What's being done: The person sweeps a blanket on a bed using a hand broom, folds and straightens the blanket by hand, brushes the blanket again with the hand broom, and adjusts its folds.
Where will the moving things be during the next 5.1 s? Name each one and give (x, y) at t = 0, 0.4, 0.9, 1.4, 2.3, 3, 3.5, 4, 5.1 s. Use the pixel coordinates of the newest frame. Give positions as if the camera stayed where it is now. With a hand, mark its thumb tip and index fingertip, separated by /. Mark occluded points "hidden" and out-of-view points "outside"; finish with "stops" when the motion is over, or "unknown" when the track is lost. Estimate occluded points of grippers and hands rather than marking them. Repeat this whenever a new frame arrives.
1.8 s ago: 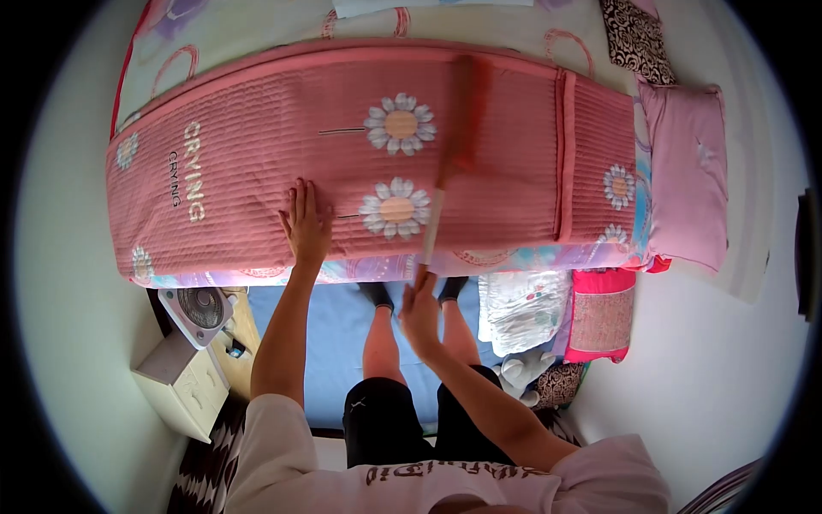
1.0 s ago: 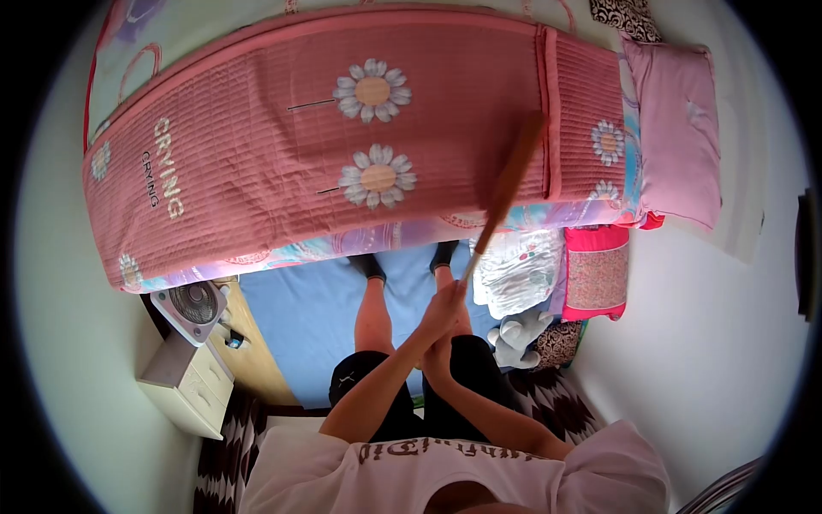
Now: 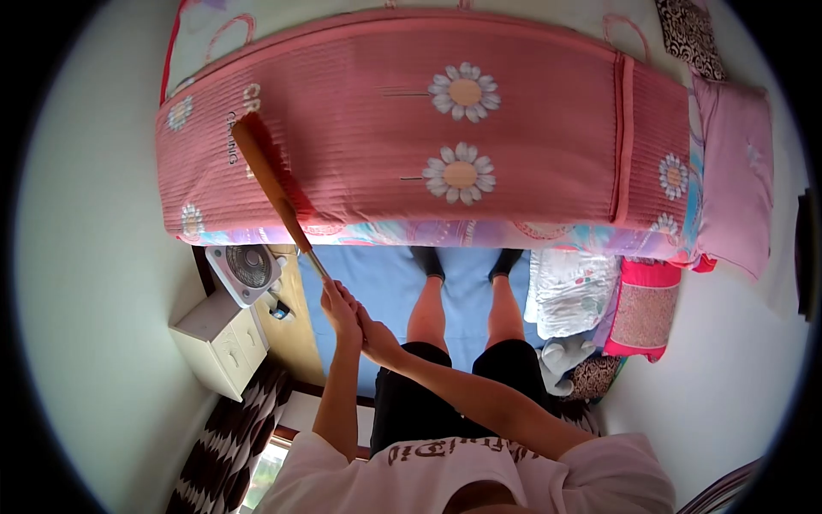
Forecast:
orange hand broom: (283, 195) (500, 126) (496, 147) (248, 153) (330, 188) (219, 220) (155, 292) (175, 404) (286, 295)
left hand: (324, 278)/(340, 292) (459, 246)/(460, 257) (467, 234)/(467, 253) (260, 224)/(266, 234) (284, 289)/(292, 300) (222, 301)/(228, 317) (101, 427)/(96, 419) unknown
right hand: (352, 333)/(356, 306) (423, 302)/(444, 277) (431, 296)/(440, 272) (253, 272)/(270, 247) (273, 315)/(282, 303) (233, 337)/(245, 322) (217, 372)/(224, 374) (256, 473)/(269, 473) (337, 388)/(343, 385)

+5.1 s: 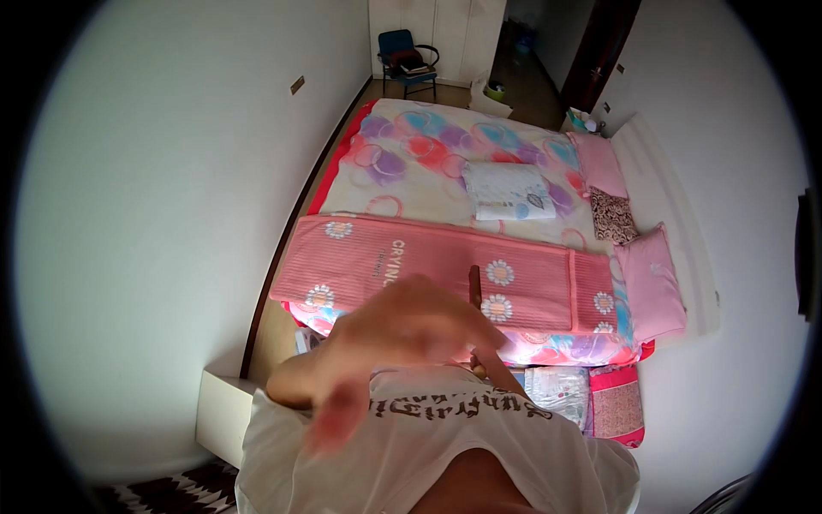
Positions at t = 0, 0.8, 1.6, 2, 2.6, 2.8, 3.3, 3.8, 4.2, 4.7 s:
orange hand broom: (475, 293) (481, 301) (481, 305) (479, 305) (489, 306) (492, 304) (503, 306) (522, 305) (598, 274) (625, 288)
left hand: (397, 412)/(459, 347) (385, 383)/(384, 380) (390, 378)/(391, 377) (389, 380)/(391, 380) (411, 375)/(413, 373) (417, 372)/(421, 368) (429, 373)/(435, 378) (465, 366)/(470, 372) (530, 365)/(533, 367) (550, 368)/(552, 368)
right hand: (470, 352)/(472, 353) (479, 362)/(482, 369) (481, 371)/(484, 376) (480, 371)/(482, 375) (495, 375)/(499, 376) (500, 372)/(503, 375) (519, 363)/(518, 372) (545, 361)/(546, 366) (614, 334)/(614, 343) (622, 332)/(623, 339)

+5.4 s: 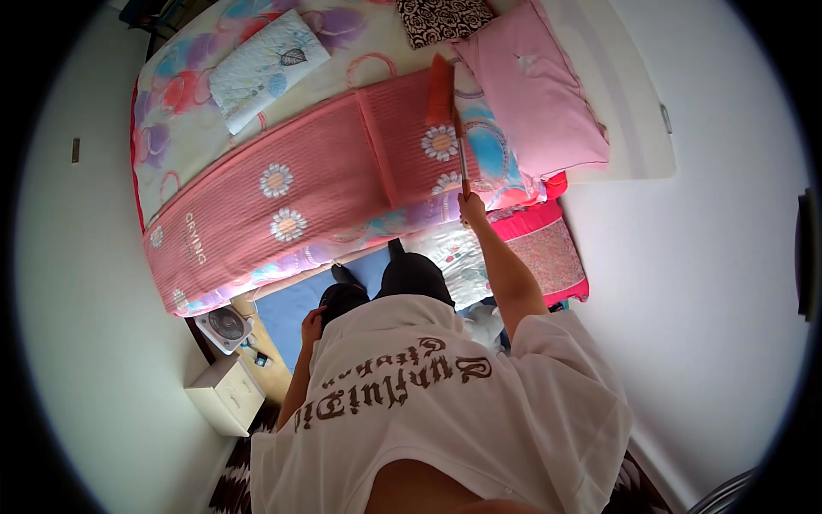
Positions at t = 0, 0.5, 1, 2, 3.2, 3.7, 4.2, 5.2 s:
orange hand broom: (446, 109) (451, 164) (471, 188) (445, 122) (412, 149) (422, 161) (421, 142) (404, 112)
left hand: (318, 316)/(324, 307) (317, 312)/(323, 302) (320, 298)/(327, 289) (319, 312)/(324, 301) (318, 317)/(322, 305) (322, 307)/(327, 295) (322, 307)/(328, 297) (318, 313)/(322, 303)
right hand: (458, 192)/(463, 202) (462, 253)/(468, 260) (468, 291)/(473, 296) (450, 221)/(454, 231) (437, 234)/(444, 243) (448, 248)/(454, 250) (432, 235)/(439, 248) (417, 203)/(424, 222)

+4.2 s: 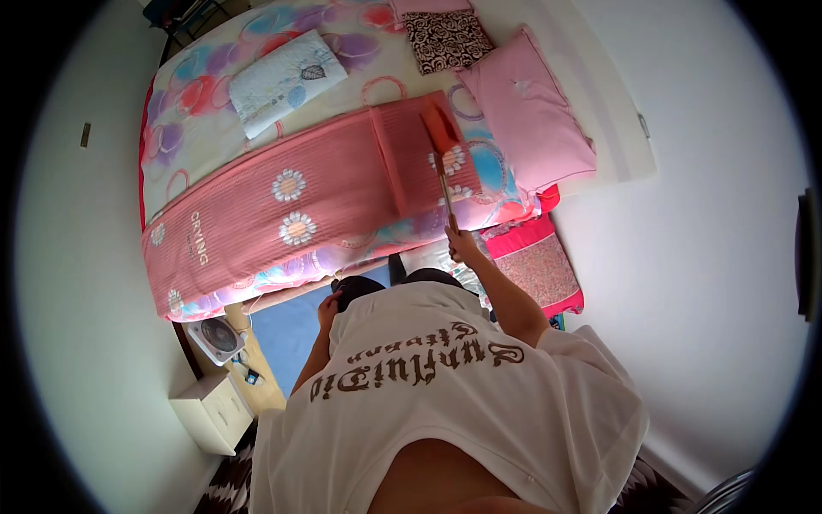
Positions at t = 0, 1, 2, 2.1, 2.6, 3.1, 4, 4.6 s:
orange hand broom: (438, 144) (422, 120) (441, 163) (436, 166) (358, 188) (292, 238) (313, 242) (178, 308)
left hand: (334, 301)/(339, 292) (328, 308)/(333, 298) (311, 311)/(315, 302) (307, 315)/(312, 306) (269, 363)/(272, 356) (261, 390)/(265, 386) (245, 383)/(248, 378) (226, 417)/(227, 411)
right hand: (445, 228)/(451, 241) (431, 202)/(436, 220) (443, 243)/(449, 255) (436, 244)/(442, 257) (342, 236)/(333, 253) (324, 308)/(328, 311) (320, 308)/(329, 306) (205, 359)/(207, 352)

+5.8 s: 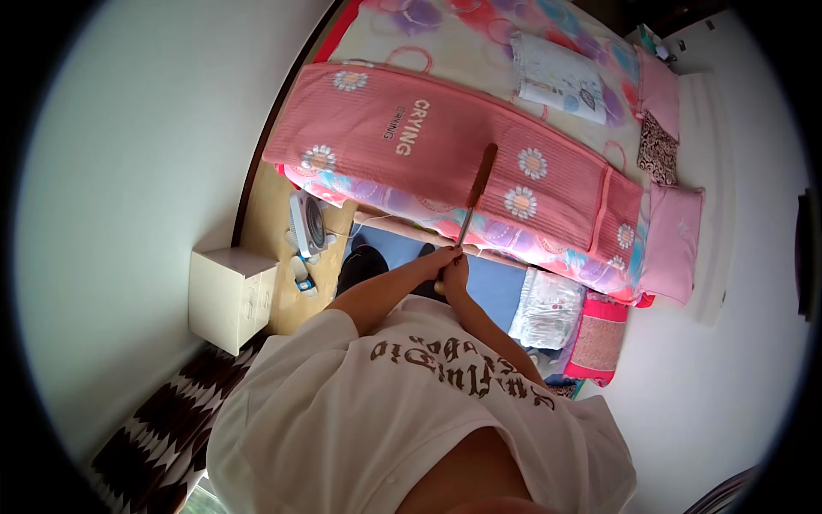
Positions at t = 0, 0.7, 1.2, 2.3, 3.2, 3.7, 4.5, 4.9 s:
orange hand broom: (478, 188) (311, 145) (251, 136) (304, 71) (361, 107) (356, 131) (487, 219) (556, 233)
left hand: (458, 239)/(461, 243) (333, 193)/(343, 195) (285, 175)/(292, 177) (295, 216)/(299, 217) (287, 240)/(292, 241) (302, 251)/(305, 252) (391, 279)/(392, 277) (461, 255)/(457, 255)
right hand: (452, 250)/(451, 250) (329, 202)/(335, 197) (279, 185)/(282, 186) (327, 110)/(335, 114) (371, 164)/(375, 177) (371, 194)/(377, 206) (519, 286)/(521, 290) (559, 305)/(558, 311)

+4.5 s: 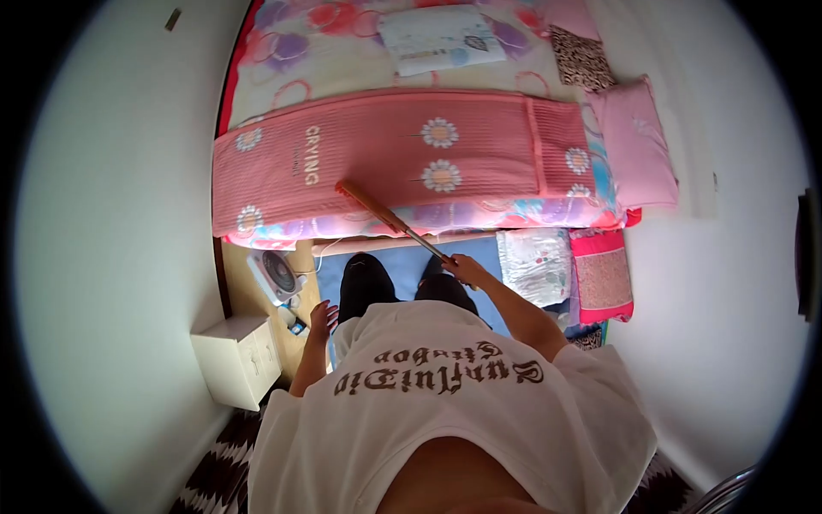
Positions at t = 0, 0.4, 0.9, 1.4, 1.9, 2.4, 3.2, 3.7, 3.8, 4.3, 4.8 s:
orange hand broom: (381, 213) (459, 195) (574, 174) (592, 149) (581, 137) (568, 125) (563, 172) (560, 183) (559, 183) (562, 172) (545, 171)
left hand: (325, 302)/(329, 300) (374, 257)/(375, 258) (446, 223)/(447, 222) (505, 229)/(502, 227) (509, 240)/(507, 238) (483, 265)/(479, 266) (534, 229)/(532, 230) (544, 195)/(541, 178) (537, 178)/(534, 160) (514, 171)/(507, 158) (518, 171)/(512, 157)
right hand: (442, 265)/(450, 268) (493, 269)/(499, 274) (580, 239)/(572, 251) (593, 204)/(590, 213) (588, 194)/(589, 202) (573, 189)/(572, 198) (577, 241)/(580, 246) (577, 257)/(579, 264) (579, 255)/(581, 263) (577, 242)/(579, 249) (557, 235)/(559, 242)

